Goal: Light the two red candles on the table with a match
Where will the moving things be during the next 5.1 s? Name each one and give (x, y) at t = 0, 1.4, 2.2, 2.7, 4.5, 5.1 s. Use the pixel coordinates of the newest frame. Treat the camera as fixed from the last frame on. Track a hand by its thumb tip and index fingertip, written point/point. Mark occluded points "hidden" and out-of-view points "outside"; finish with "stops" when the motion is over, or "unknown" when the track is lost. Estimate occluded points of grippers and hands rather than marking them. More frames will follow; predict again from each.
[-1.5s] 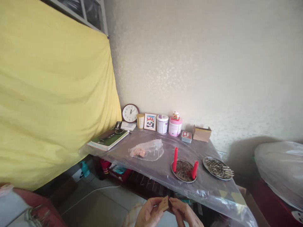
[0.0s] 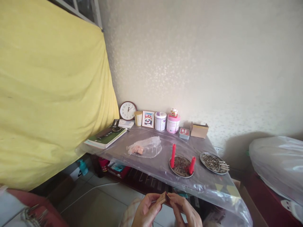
small brown matchbox: (161, 199) (164, 194) (163, 195) (163, 193) (159, 200) (157, 205)
wooden matchstick: hidden (176, 188) (181, 180) (172, 189) (184, 174) (184, 163)
left hand: (159, 201)/(161, 198) (163, 193)/(164, 191) (162, 193)/(163, 193) (163, 194)/(164, 192) (156, 199)/(157, 198) (152, 205)/(154, 200)

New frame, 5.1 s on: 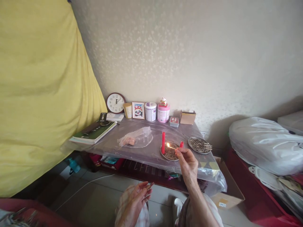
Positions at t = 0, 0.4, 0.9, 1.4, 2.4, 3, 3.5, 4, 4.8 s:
wooden matchstick: (172, 148) (170, 141) (169, 136) (169, 133) (168, 133) (168, 132) (167, 133) (167, 133) (179, 130)
right hand: (176, 150)/(177, 151) (174, 143)/(175, 145) (172, 138)/(173, 139) (171, 134)/(171, 137) (170, 134)/(170, 137) (170, 134)/(170, 136) (170, 134)/(170, 136) (170, 135)/(170, 137) (183, 132)/(185, 135)

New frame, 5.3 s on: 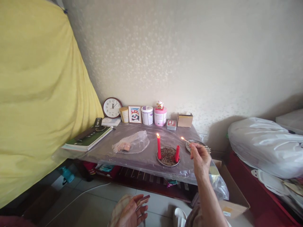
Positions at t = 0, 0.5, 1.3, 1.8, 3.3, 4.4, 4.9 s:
wooden matchstick: (186, 141) (185, 147) (183, 148) (183, 148) (219, 147) (205, 146) hidden
right hand: (191, 143)/(191, 146) (190, 149)/(190, 151) (187, 149)/(187, 152) (187, 150)/(187, 152) (222, 148)/(222, 151) (208, 144)/(208, 146) (198, 158)/(195, 161)

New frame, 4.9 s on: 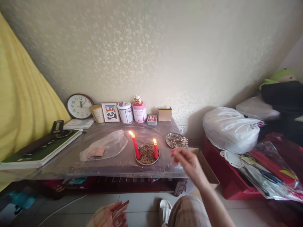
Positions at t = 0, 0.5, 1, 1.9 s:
right hand: (174, 152)/(172, 156) (120, 223)/(124, 207) (126, 222)/(128, 214) (130, 215)/(127, 218)

